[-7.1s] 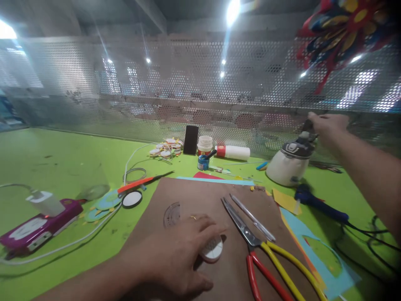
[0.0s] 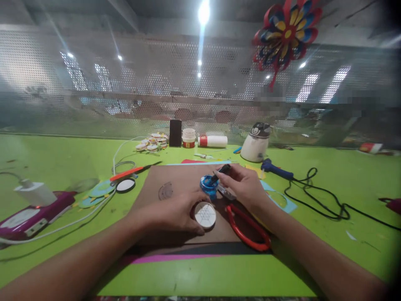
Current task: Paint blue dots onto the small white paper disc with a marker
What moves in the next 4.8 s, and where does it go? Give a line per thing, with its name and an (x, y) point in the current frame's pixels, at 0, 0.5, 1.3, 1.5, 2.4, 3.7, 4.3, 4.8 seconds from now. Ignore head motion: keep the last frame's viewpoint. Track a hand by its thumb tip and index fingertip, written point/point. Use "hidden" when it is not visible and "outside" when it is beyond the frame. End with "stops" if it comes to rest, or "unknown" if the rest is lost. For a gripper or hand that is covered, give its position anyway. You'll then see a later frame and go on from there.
small white paper disc: (205, 216) (205, 215) (200, 210) stops
black marker with blue-painted tip: (207, 159) (221, 175) (231, 174) (232, 175) (226, 187) (221, 191) (218, 194) (218, 194)
left hand: (205, 232)/(215, 206) (205, 231)/(217, 204) (204, 228)/(209, 203) (205, 228)/(209, 203) (205, 229)/(199, 202) (206, 226)/(201, 204) (209, 226)/(201, 209) (209, 226)/(197, 209)

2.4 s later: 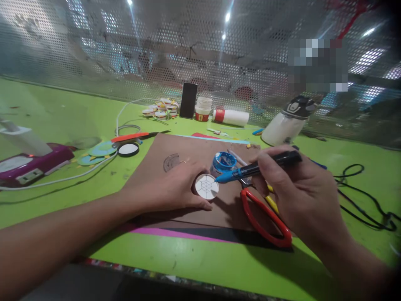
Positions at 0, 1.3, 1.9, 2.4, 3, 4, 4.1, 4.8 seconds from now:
black marker with blue-painted tip: (257, 168) (245, 172) (241, 175) stops
left hand: (212, 210)/(208, 180) (215, 208)/(211, 182) (219, 209)/(210, 188) (218, 208)/(205, 187) (220, 208)/(205, 188) stops
right hand: (258, 158)/(254, 168) (241, 171)/(240, 172) (235, 177)/(235, 175) (235, 176)/(234, 173) (232, 175)/(232, 173) (237, 170)/(237, 173) (236, 170)/(237, 174) (234, 174)/(235, 174)

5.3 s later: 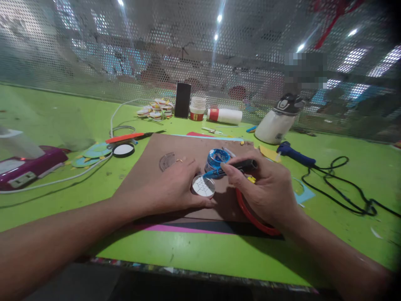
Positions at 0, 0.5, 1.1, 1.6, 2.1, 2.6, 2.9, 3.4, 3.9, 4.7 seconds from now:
black marker with blue-painted tip: (230, 170) (229, 171) (234, 170) (231, 170) (230, 172) (239, 169) (234, 171) (233, 170) (231, 170) (243, 168)
left hand: (219, 204)/(199, 185) (218, 202)/(200, 185) (212, 199)/(200, 186) (213, 200)/(200, 185) (215, 202)/(201, 183) (212, 200)/(198, 183) (217, 204)/(198, 184) (216, 200)/(207, 182) (216, 200)/(204, 184) (213, 199)/(202, 185)
right hand: (224, 168)/(227, 168) (223, 170)/(226, 171) (227, 164)/(231, 170) (225, 167)/(229, 169) (223, 168)/(229, 172) (232, 160)/(238, 171) (227, 165)/(234, 174) (225, 165)/(230, 172) (224, 167)/(230, 173) (233, 160)/(241, 171)

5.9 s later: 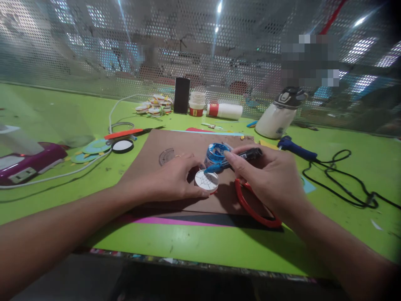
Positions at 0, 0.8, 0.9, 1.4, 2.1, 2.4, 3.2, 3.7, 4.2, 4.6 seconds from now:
black marker with blue-painted tip: (233, 161) (230, 163) (230, 164) (249, 154) (236, 155) (231, 156) (230, 159) (228, 163) (240, 155) (236, 158)
right hand: (226, 154)/(228, 160) (223, 158)/(225, 163) (222, 159)/(223, 163) (244, 137)/(245, 155) (229, 155)/(231, 159) (223, 158)/(231, 164) (222, 159)/(226, 162) (222, 167)/(224, 169) (230, 154)/(237, 163) (226, 158)/(226, 165)

